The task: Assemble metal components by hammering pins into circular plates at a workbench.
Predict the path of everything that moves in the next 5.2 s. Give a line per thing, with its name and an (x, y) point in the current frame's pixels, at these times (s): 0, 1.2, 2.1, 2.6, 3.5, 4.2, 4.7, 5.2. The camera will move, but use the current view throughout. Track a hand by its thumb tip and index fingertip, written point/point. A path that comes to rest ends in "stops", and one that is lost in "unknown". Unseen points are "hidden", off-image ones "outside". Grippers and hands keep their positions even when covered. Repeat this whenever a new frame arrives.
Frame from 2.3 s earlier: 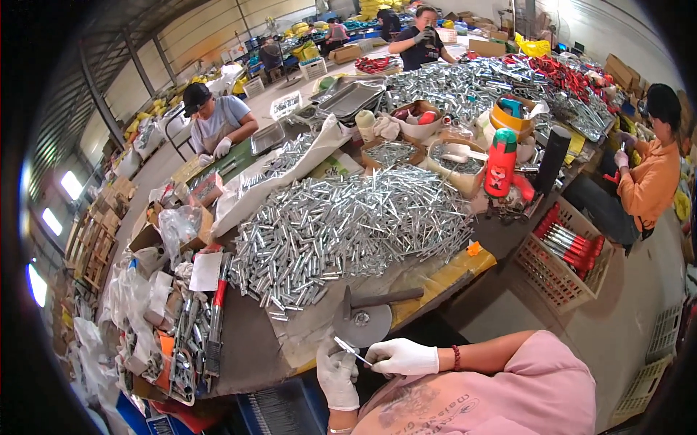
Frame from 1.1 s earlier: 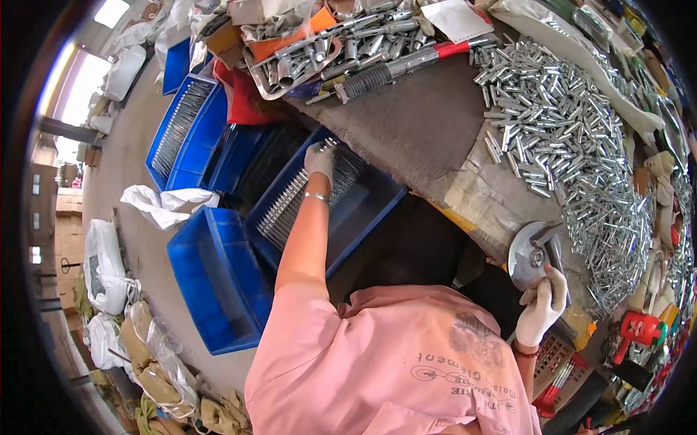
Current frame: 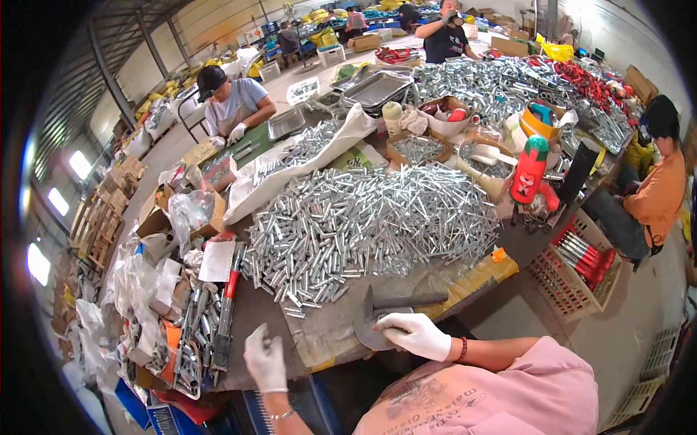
short silver metal socket: hidden hidden (305, 326) (365, 342) (372, 337) stops
thin metal rod: hidden hidden hidden hidden (384, 332) (397, 328) (398, 326) (382, 335)
left hand: (279, 341)/(265, 327) (275, 331)/(264, 323) (307, 331)/(304, 328) (368, 345)/(363, 341) (369, 342)/(366, 336) (371, 344)/(369, 339) stops
right hand: (385, 331)/(374, 329) (390, 329)/(380, 327) (432, 262)/(435, 257) (456, 260)/(455, 259) (399, 330)/(397, 329) (393, 295)/(392, 293) (390, 298)/(388, 294) (387, 334)/(384, 332)

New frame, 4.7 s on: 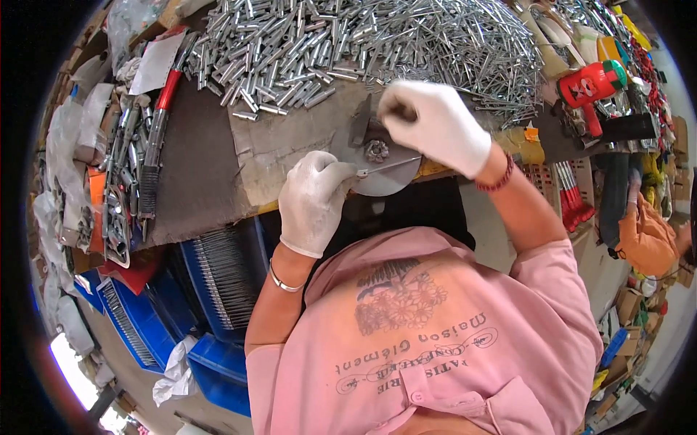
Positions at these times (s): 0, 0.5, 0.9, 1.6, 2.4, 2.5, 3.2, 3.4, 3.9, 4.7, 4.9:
short silver metal socket: (360, 173) (358, 173) (359, 172) (360, 171) (359, 179) (358, 180) (343, 184) (290, 188) (209, 224) hidden hidden
thin metal rod: (392, 165) (368, 172) (377, 170) (392, 167) (388, 174) (385, 182) (366, 216) (328, 229) hidden hidden hidden
dark-handled hammer: (370, 123) (370, 123) (370, 123) (395, 128) (396, 134) stops
left hand: (349, 181)/(351, 174) (347, 183)/(352, 173) (350, 182)/(351, 172) (349, 179)/(350, 171) (350, 184)/(349, 173) (350, 185)/(349, 174) (354, 201)/(326, 170) (300, 208)/(277, 184) (214, 223)/(207, 227) (171, 206)/(168, 201) (346, 207)/(312, 139)
right hand: (392, 123)/(390, 116) (375, 174)/(372, 170) (375, 179)/(373, 174) (419, 141)/(406, 119) (409, 170)/(405, 151) (405, 191)/(414, 185) (383, 235)/(378, 224) (397, 201)/(381, 185) (423, 168)/(411, 165) (407, 181)/(409, 143) (413, 188)/(417, 140)

